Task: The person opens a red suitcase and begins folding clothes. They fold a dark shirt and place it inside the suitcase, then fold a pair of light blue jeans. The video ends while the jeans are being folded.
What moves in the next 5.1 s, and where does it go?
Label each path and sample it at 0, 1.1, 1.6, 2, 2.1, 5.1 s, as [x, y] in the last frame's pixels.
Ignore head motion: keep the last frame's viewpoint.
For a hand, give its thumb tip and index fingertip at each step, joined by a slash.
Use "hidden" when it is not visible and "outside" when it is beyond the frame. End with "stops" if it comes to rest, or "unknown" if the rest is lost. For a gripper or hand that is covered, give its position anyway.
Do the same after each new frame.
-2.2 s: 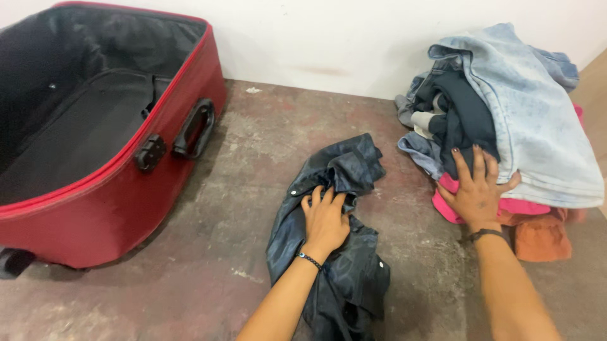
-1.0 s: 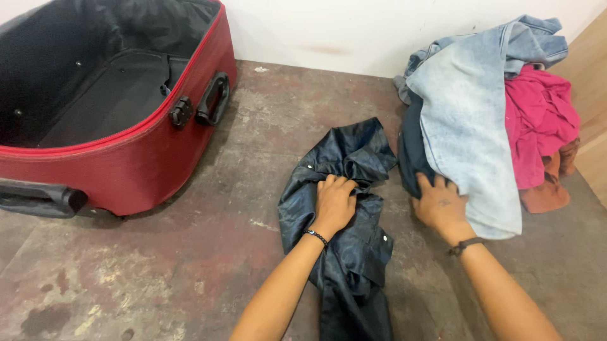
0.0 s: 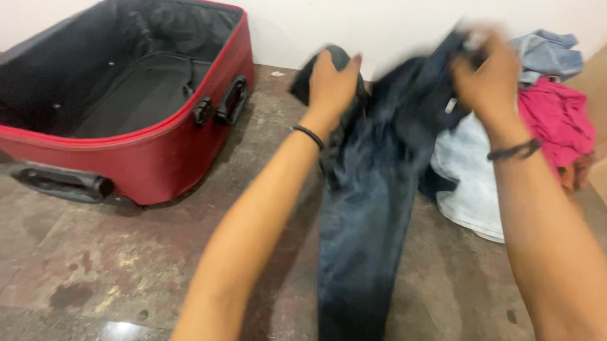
dark satin shirt: [379, 152] [419, 98] [415, 125] [404, 143] [387, 158] [368, 137]
left hand: [356, 59]/[335, 55] [363, 5]/[369, 0] [400, 11]/[401, 10] [423, 11]/[417, 19] [426, 15]/[419, 23] [334, 44]/[337, 8]
right hand: [454, 57]/[469, 47] [490, 15]/[481, 5] [480, 45]/[506, 14] [478, 45]/[495, 15] [463, 21]/[466, 22] [484, 132]/[487, 111]

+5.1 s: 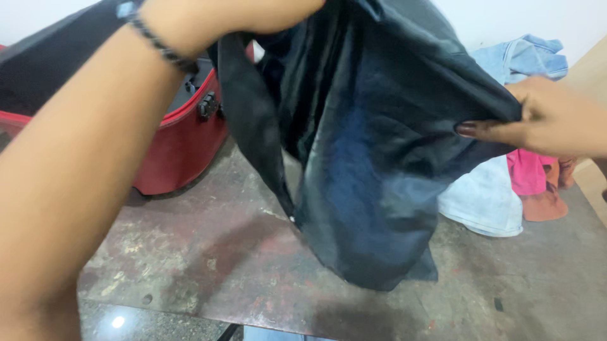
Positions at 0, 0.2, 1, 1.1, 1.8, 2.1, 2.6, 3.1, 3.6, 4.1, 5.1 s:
dark satin shirt: [365, 142] [394, 120] [317, 162] [320, 160] [318, 180] [317, 176] [322, 183] [363, 194] [357, 196] [358, 189] [354, 183]
pile of clothes with light blue jeans: [493, 170] [493, 170] [493, 170] [493, 170] [471, 117] [476, 109] [451, 111] stops
right hand: [472, 139]/[475, 119] [466, 113]/[467, 100] [348, 166]/[347, 144] [341, 187]/[342, 161] [434, 171]/[448, 153] [439, 156]/[455, 139] [408, 185]/[416, 175] [510, 132]/[514, 136] [393, 192]/[397, 173] [288, 153]/[288, 132] [324, 150]/[338, 134]

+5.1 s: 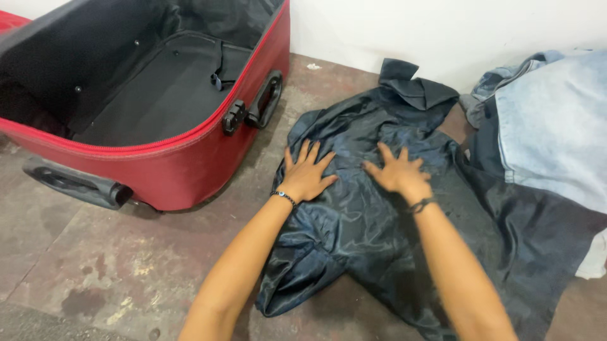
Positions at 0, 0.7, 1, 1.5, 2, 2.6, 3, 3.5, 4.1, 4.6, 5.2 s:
dark satin shirt: [398, 208] [415, 211] [412, 229] [428, 226] [421, 224] [423, 228] [404, 206] [414, 201] [414, 211] [416, 214] [426, 219]
left hand: [337, 177]/[334, 151] [297, 191]/[290, 174] [270, 191]/[271, 185] [296, 228]/[284, 189] [306, 222]/[300, 213] [333, 161]/[346, 107] [355, 119]/[326, 77] [307, 176]/[290, 153] [282, 160]/[274, 150] [269, 154]/[267, 139] [372, 311]/[380, 285]
right hand: [366, 165]/[383, 145] [332, 223]/[332, 192] [291, 297]/[293, 262] [367, 185]/[356, 181] [332, 222]/[338, 181] [322, 191]/[307, 201] [373, 75]/[353, 74] [368, 130]/[369, 133] [311, 232]/[311, 192] [318, 241]/[318, 204] [403, 331]/[403, 291]

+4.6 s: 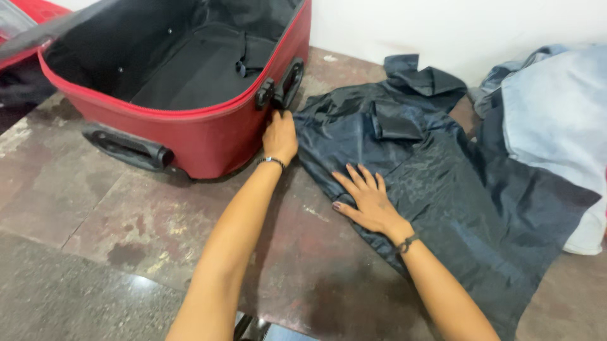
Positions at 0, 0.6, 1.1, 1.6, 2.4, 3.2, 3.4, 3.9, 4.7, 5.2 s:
dark satin shirt: [427, 185] [436, 186] [434, 192] [436, 195] [432, 174] [448, 173] [446, 175] [432, 171] [418, 177] [427, 173]
left hand: [289, 131]/[287, 117] [383, 269]/[392, 247] [426, 287]/[434, 284] [444, 308]/[465, 306] [477, 221]/[481, 217] [429, 223]/[439, 213] [364, 189]/[375, 180] [299, 152]/[288, 139] [309, 156]/[305, 149] [331, 168]/[331, 164]
right hand: [335, 208]/[335, 174] [413, 285]/[413, 250] outside/[478, 315] outside/[521, 314] [545, 264]/[550, 262] [466, 244]/[475, 228] [391, 226]/[393, 211] [347, 197]/[352, 176] [357, 167]/[364, 157] [384, 121]/[389, 122]

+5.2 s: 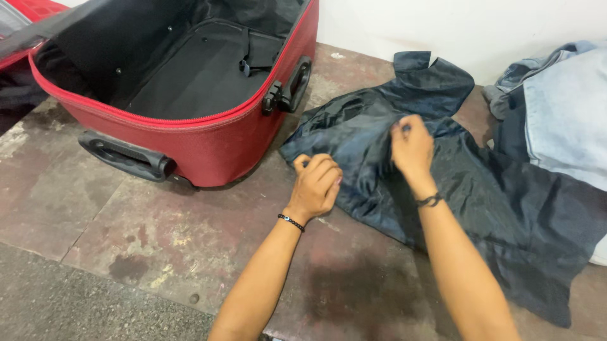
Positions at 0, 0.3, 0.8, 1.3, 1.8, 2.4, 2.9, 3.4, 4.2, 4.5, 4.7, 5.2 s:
dark satin shirt: [441, 185] [446, 179] [439, 181] [442, 182] [444, 184] [446, 187] [448, 183] [437, 181] [416, 197] [398, 199] [401, 198] [421, 202]
left hand: [339, 180]/[339, 175] [339, 182]/[337, 178] [333, 176]/[333, 162] [325, 168]/[320, 157] [439, 249]/[434, 214] [449, 271]/[453, 234] [341, 181]/[331, 161] [312, 160]/[308, 145] [283, 171]/[281, 156] [358, 192]/[363, 180] [356, 189]/[359, 175] [336, 171]/[342, 164]
right hand: [394, 126]/[400, 127] [406, 103]/[414, 94] [338, 177]/[340, 151] [392, 216]/[391, 194] [462, 250]/[470, 224] [487, 256]/[508, 235] [383, 230]/[389, 200] [357, 200]/[360, 177] [343, 204]/[339, 193] [416, 151]/[415, 147] [404, 145]/[399, 146] [375, 165]/[384, 159]

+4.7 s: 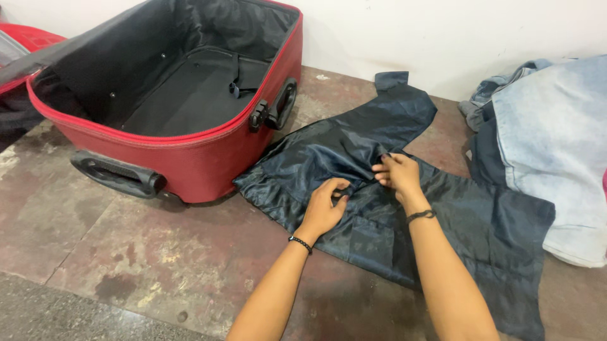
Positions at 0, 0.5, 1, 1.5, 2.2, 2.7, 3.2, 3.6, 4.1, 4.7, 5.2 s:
dark satin shirt: [389, 204] [408, 206] [383, 210] [391, 201] [402, 199] [399, 204] [398, 204] [394, 205] [393, 204] [387, 188] [390, 186]
left hand: [345, 196]/[347, 183] [326, 180]/[332, 173] [326, 181]/[331, 177] [322, 186]/[326, 176] [382, 247]/[393, 224] [396, 275]/[407, 246] [400, 281]/[407, 254] [402, 281]/[409, 254] [365, 215]/[349, 180] [371, 201]/[362, 173] [371, 169]/[369, 155]
right hand: [389, 154]/[385, 155] [363, 173]/[371, 167] [397, 169]/[396, 168] [470, 190]/[461, 192] [416, 246]/[432, 222] [504, 249]/[520, 238] [449, 269]/[458, 247] [511, 246]/[527, 237] [406, 247]/[423, 215] [384, 226]/[395, 192] [402, 143]/[404, 137]

